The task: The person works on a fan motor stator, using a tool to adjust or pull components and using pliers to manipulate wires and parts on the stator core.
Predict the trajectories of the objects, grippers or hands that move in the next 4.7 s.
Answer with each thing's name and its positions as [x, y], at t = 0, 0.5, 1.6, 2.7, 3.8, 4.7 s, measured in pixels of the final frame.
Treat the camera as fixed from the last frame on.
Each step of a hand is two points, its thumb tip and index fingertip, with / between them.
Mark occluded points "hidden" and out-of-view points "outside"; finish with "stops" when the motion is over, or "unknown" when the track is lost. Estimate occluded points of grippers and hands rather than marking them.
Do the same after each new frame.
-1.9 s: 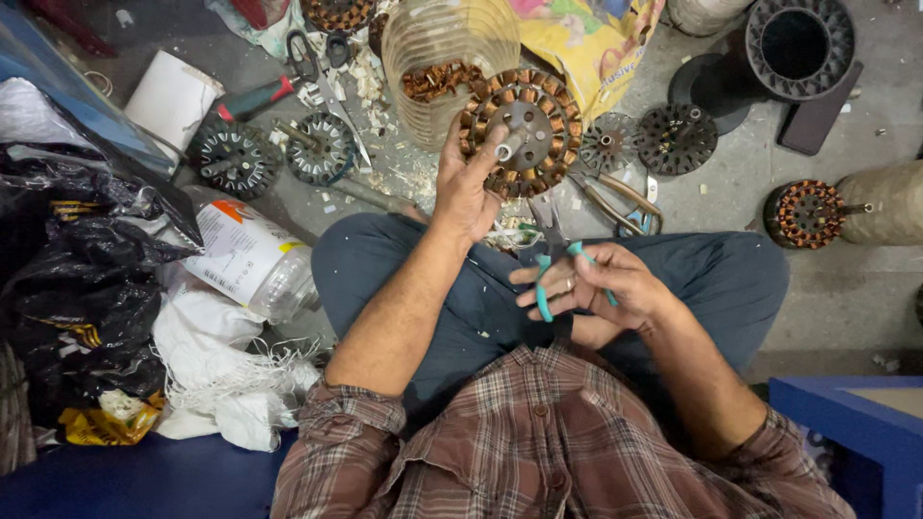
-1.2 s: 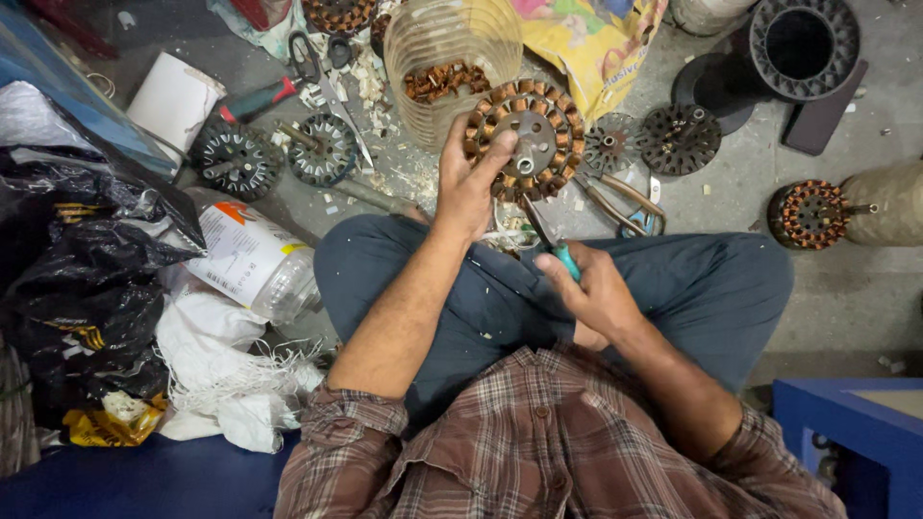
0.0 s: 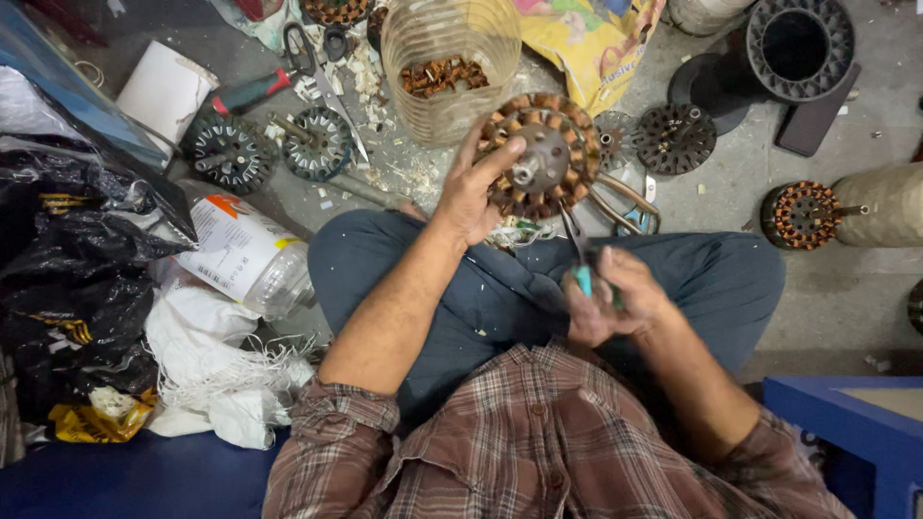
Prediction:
fan stator with copper coils: [538, 154] [525, 142] [505, 126] [527, 146] [537, 118] [523, 135]
teal-handled needle-nose pliers: [581, 261] [560, 256] [579, 241] [571, 254] [538, 238] [570, 240]
left hand: [513, 148]/[503, 109] [503, 136]/[487, 103] [480, 129]/[465, 99] [507, 144]/[499, 109] [503, 144]/[491, 98] [501, 138]/[484, 100]
right hand: [596, 258]/[595, 300] [592, 272]/[551, 291] [567, 264]/[561, 246] [594, 274]/[570, 300] [538, 253]/[528, 279] [576, 242]/[564, 277]

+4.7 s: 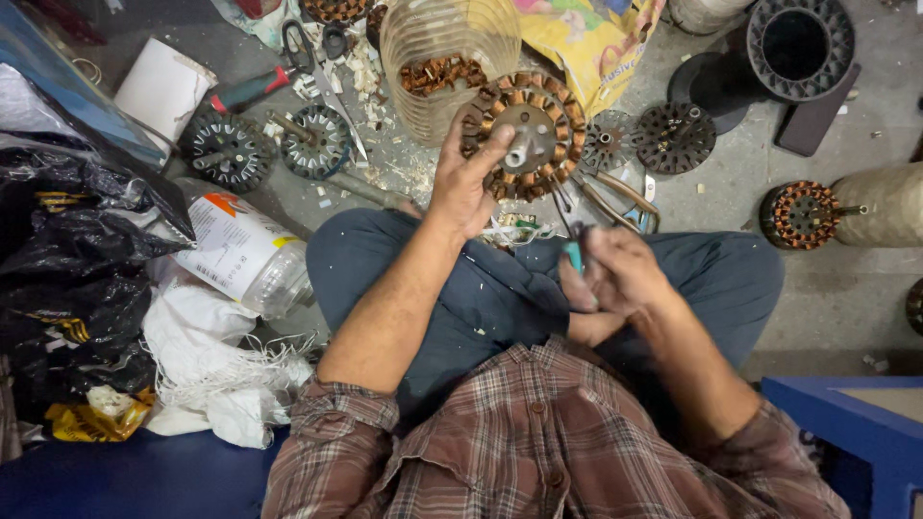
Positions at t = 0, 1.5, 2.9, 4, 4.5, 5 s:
fan stator with copper coils: [525, 136] [492, 122] [511, 128] stops
teal-handled needle-nose pliers: [571, 241] [550, 242] [540, 239] [569, 224] [548, 255] [539, 237]
left hand: [502, 138]/[486, 101] [470, 125]/[452, 95] [485, 129]/[476, 102] [486, 131]/[469, 97] [488, 132]/[480, 101] [487, 134]/[468, 102]
right hand: [577, 243]/[564, 278] [538, 259]/[533, 258] [569, 238]/[544, 271] [562, 245]/[569, 239] [578, 276]/[544, 287] [540, 250]/[529, 274]

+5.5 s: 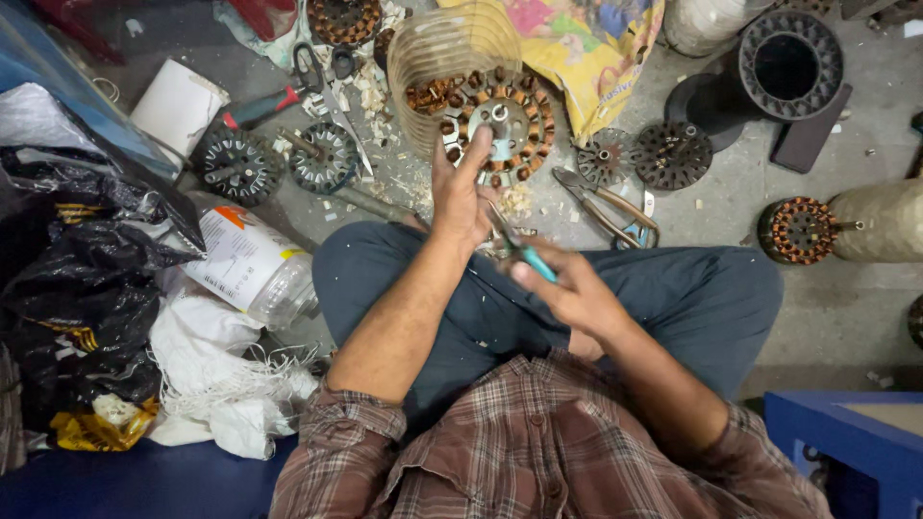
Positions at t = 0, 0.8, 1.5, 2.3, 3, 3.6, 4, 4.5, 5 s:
fan stator with copper coils: [498, 127] [521, 141] [514, 137] [508, 120] [519, 141] [515, 135] [513, 133] [502, 123] [520, 138]
teal-handled needle-nose pliers: [519, 248] [563, 238] [542, 247] [511, 235] [564, 244] [545, 241] [536, 237] [563, 236] [563, 245]
left hand: [486, 136]/[462, 107] [501, 140]/[489, 109] [489, 134]/[483, 108] [489, 142]/[463, 114] [500, 139]/[485, 110] [496, 137]/[477, 105] [494, 130]/[461, 105] [481, 129]/[466, 104] [501, 143]/[482, 107]
right hand: [518, 269]/[507, 266] [559, 250]/[565, 276] [572, 258]/[534, 281] [516, 255]/[499, 267] [572, 248]/[561, 288] [569, 240]/[540, 274] [527, 253]/[537, 272] [552, 256]/[549, 261] [581, 243]/[567, 285]

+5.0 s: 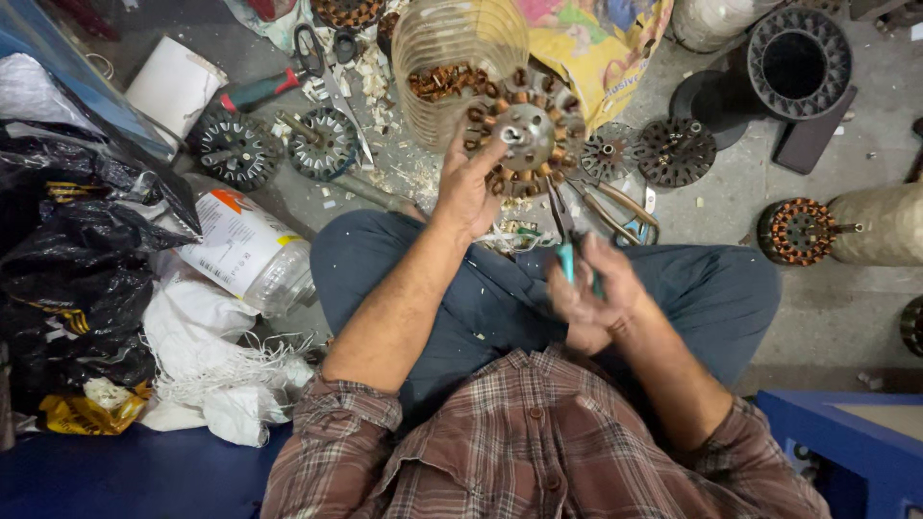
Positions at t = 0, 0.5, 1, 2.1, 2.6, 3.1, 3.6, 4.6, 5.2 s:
fan stator with copper coils: [524, 133] [517, 127] [519, 128] [514, 131] [528, 121] [517, 113] [497, 111] [514, 116] [502, 112]
teal-handled needle-nose pliers: [565, 241] [544, 239] [536, 234] [540, 240] [557, 229] [607, 171] [605, 177] [603, 175] [583, 191]
left hand: [504, 137]/[485, 101] [493, 137]/[474, 101] [501, 131]/[476, 97] [494, 138]/[476, 104] [502, 123]/[491, 82] [492, 143]/[485, 74] [485, 106]/[456, 49] [555, 170]/[479, 75] [554, 171]/[471, 75]
right hand: [583, 239]/[569, 281] [570, 250]/[530, 273] [530, 254]/[539, 275] [544, 255]/[536, 280] [548, 246]/[559, 261] [587, 191]/[611, 175] [601, 202]/[608, 185] [604, 205]/[615, 182] [574, 218]/[598, 205]

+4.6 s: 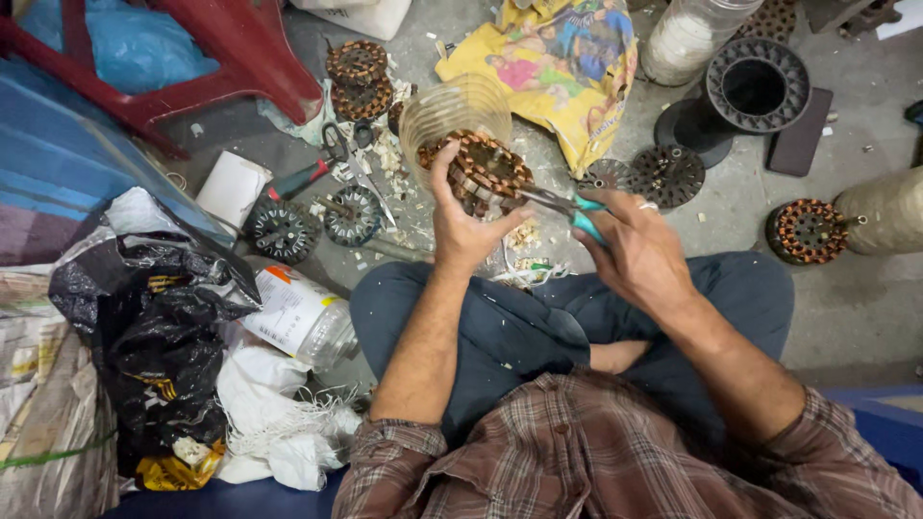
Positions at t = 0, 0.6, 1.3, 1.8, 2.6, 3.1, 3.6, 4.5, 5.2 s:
fan stator with copper coils: [486, 172] [475, 170] [468, 177] [403, 160] [424, 170] [427, 169] [419, 161] [419, 172] [420, 172]
teal-handled needle-nose pliers: [571, 209] [559, 225] [571, 204] [529, 138] [521, 206] [519, 204] [530, 131] [518, 205] [533, 182]
left hand: [531, 211]/[451, 145] [528, 212]/[445, 146] [510, 208]/[427, 140] [426, 172]/[326, 140] [473, 209]/[376, 138] [460, 194]/[379, 140] [444, 197]/[364, 140] [465, 215]/[375, 146] [470, 203]/[362, 142]
right hand: [577, 235]/[583, 213] [555, 249]/[576, 235] [574, 204]/[567, 224] [537, 168]/[541, 138] [523, 232]/[538, 218] [523, 223]/[538, 245] [540, 153]/[548, 135] [516, 216]/[522, 237] [548, 209]/[544, 183]

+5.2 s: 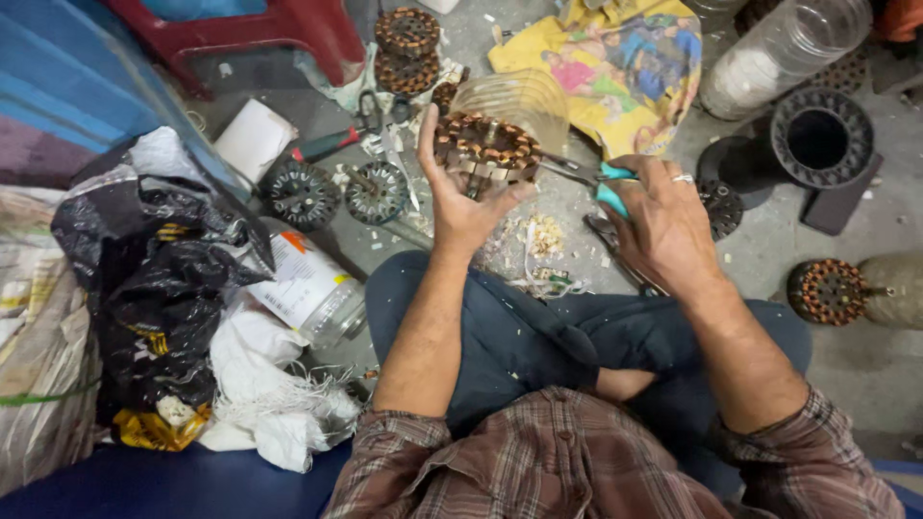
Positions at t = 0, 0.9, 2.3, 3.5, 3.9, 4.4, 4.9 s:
teal-handled needle-nose pliers: [596, 180] [577, 198] [581, 202] [593, 181] [575, 204] [605, 116] [595, 176]
left hand: [533, 191]/[430, 109] [513, 178]/[440, 109] [535, 194]/[454, 109] [530, 199]/[450, 108] [530, 193]/[446, 108] [498, 171]/[429, 107] [529, 194]/[439, 104]
right hand: [607, 210]/[607, 183] [580, 210]/[580, 223] [572, 224]/[591, 214] [612, 212]/[610, 182] [572, 226]/[583, 224] [607, 152]/[616, 132] [613, 205]/[610, 176]

